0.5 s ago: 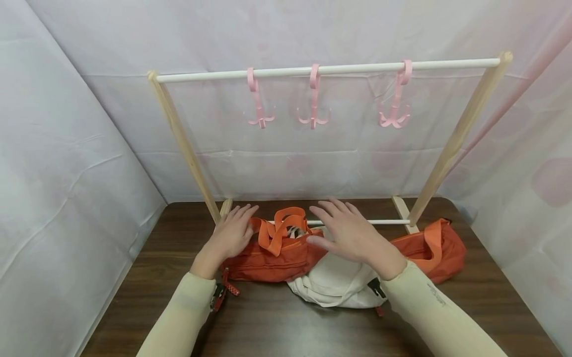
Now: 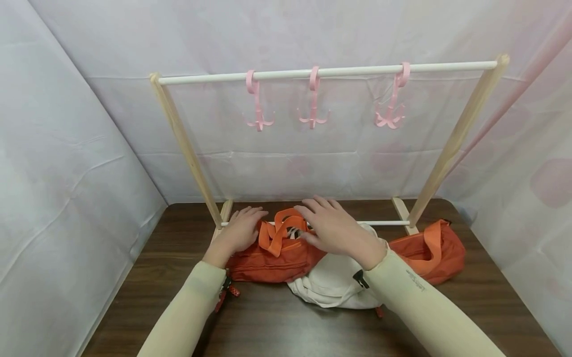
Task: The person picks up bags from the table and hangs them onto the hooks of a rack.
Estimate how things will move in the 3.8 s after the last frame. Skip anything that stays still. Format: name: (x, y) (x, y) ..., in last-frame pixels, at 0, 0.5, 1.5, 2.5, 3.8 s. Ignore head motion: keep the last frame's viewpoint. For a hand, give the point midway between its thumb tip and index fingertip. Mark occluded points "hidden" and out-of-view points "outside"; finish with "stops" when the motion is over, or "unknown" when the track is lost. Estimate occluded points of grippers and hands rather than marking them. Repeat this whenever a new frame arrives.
left hand: (261, 221) (268, 228) (262, 225) (247, 219) (229, 193)
right hand: (295, 222) (287, 221) (280, 228) (278, 236) (283, 193)

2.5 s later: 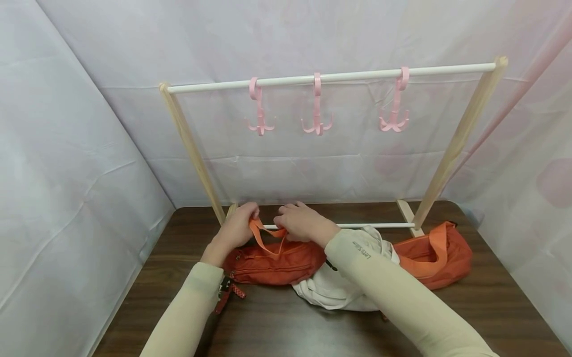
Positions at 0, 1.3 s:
left hand: (252, 221) (235, 196)
right hand: (283, 238) (287, 196)

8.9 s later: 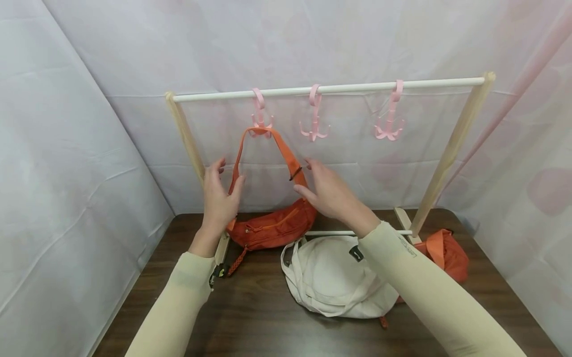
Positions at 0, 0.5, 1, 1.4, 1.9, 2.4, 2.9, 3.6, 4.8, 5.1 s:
left hand: (231, 167) (235, 178) (247, 191) (263, 204) (296, 235) (311, 256) (320, 290) (316, 306) (313, 282) (308, 264)
right hand: (299, 173) (307, 184) (317, 201) (324, 214) (330, 240) (337, 256) (340, 280) (352, 308) (359, 282) (362, 262)

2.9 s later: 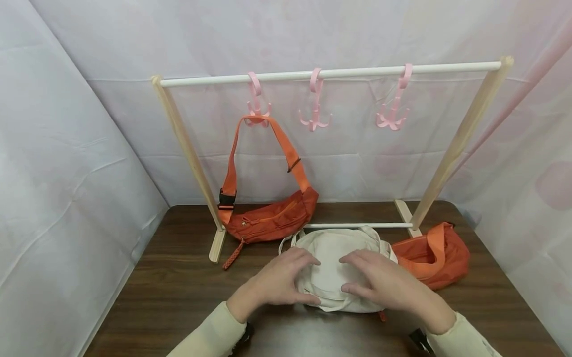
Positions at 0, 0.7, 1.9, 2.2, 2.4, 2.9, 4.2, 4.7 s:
cream shoulder bag: (335, 270) (337, 268) (341, 278) (342, 279) (343, 281) (342, 283) (338, 293) (332, 287)
left hand: (319, 286) (314, 302) (312, 278) (306, 261) (304, 250) (302, 223) (303, 172) (300, 154)
right hand: (340, 277) (351, 304) (359, 280) (363, 260) (359, 244) (356, 229) (331, 173) (330, 153)

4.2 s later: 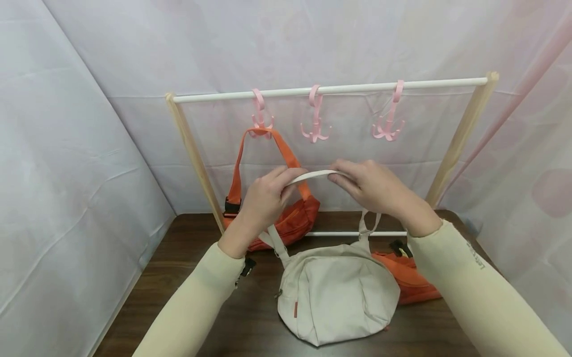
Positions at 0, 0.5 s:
left hand: (303, 179) (300, 162)
right hand: (329, 180) (328, 161)

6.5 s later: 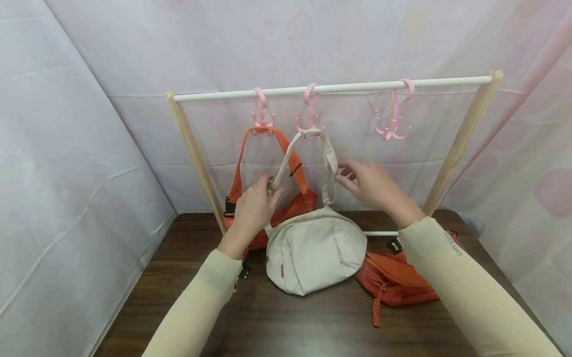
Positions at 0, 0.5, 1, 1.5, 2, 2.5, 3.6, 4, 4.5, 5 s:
left hand: (277, 184) (273, 189) (272, 195) (273, 204) (281, 212) (298, 225) (340, 251) (356, 261) (371, 270) (387, 274)
right hand: (336, 173) (340, 182) (347, 194) (355, 207) (363, 219) (375, 233) (408, 269) (416, 279) (418, 285) (429, 293)

